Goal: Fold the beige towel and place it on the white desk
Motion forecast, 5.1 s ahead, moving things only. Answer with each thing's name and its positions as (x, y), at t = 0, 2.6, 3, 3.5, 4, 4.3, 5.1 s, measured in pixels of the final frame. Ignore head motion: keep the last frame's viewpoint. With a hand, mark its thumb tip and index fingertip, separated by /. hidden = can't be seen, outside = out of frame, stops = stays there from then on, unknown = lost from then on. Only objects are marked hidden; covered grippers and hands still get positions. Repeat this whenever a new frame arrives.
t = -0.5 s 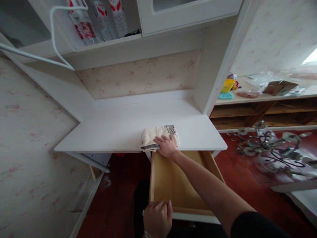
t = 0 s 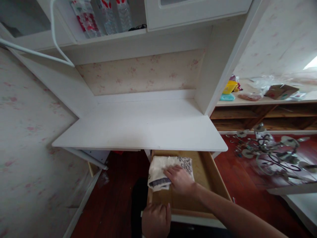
beige patterned towel: (167, 169) (169, 183) (171, 172) (174, 159) (198, 161) (189, 168) (162, 192)
wooden drawer with white front: (191, 188) (187, 185) (187, 183) (187, 183) (188, 185) stops
right hand: (172, 182)/(165, 176) (167, 202)/(161, 193) (164, 182)/(157, 178) (170, 163)/(161, 159) (200, 162)/(198, 165) unknown

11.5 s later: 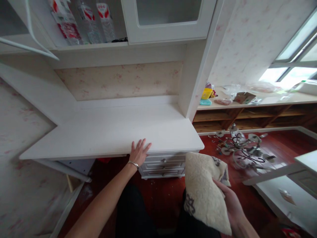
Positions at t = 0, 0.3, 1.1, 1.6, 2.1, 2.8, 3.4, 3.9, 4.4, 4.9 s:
beige patterned towel: (206, 188) (191, 182) (181, 163) (185, 161) (188, 158) (146, 161) (165, 161) (181, 160) (185, 157) (154, 159)
left hand: (147, 154)/(150, 145) (147, 153)/(147, 143) (127, 140)/(124, 137) stops
right hand: (207, 183)/(202, 179) (191, 180)/(190, 175) (178, 158)/(178, 155) (183, 156)/(183, 153) (181, 154)/(181, 148) (143, 154)/(145, 150) unknown

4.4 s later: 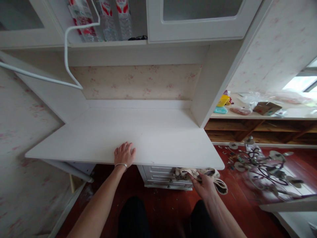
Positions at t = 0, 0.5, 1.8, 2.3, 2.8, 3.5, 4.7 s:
beige patterned towel: (200, 176) (163, 173) (198, 176) (207, 170) (167, 132) (161, 140) (161, 140)
right hand: (194, 170)/(196, 164) (160, 168)/(162, 165) (193, 166)/(194, 162) (207, 168)/(204, 163) (168, 135)/(168, 131) (203, 151)/(202, 147) (211, 148)/(213, 148)

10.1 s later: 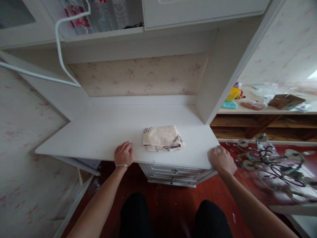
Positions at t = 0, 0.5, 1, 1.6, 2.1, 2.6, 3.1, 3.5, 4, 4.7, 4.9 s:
right hand: (215, 147)/(218, 146) (216, 148)/(219, 147) (216, 148)/(219, 148) (216, 148)/(219, 148) (216, 148)/(219, 148) (216, 148)/(219, 147) (215, 148)/(217, 148) (216, 149)/(218, 150) (216, 150)/(219, 150) (224, 156)/(226, 153) (201, 171)/(200, 168)

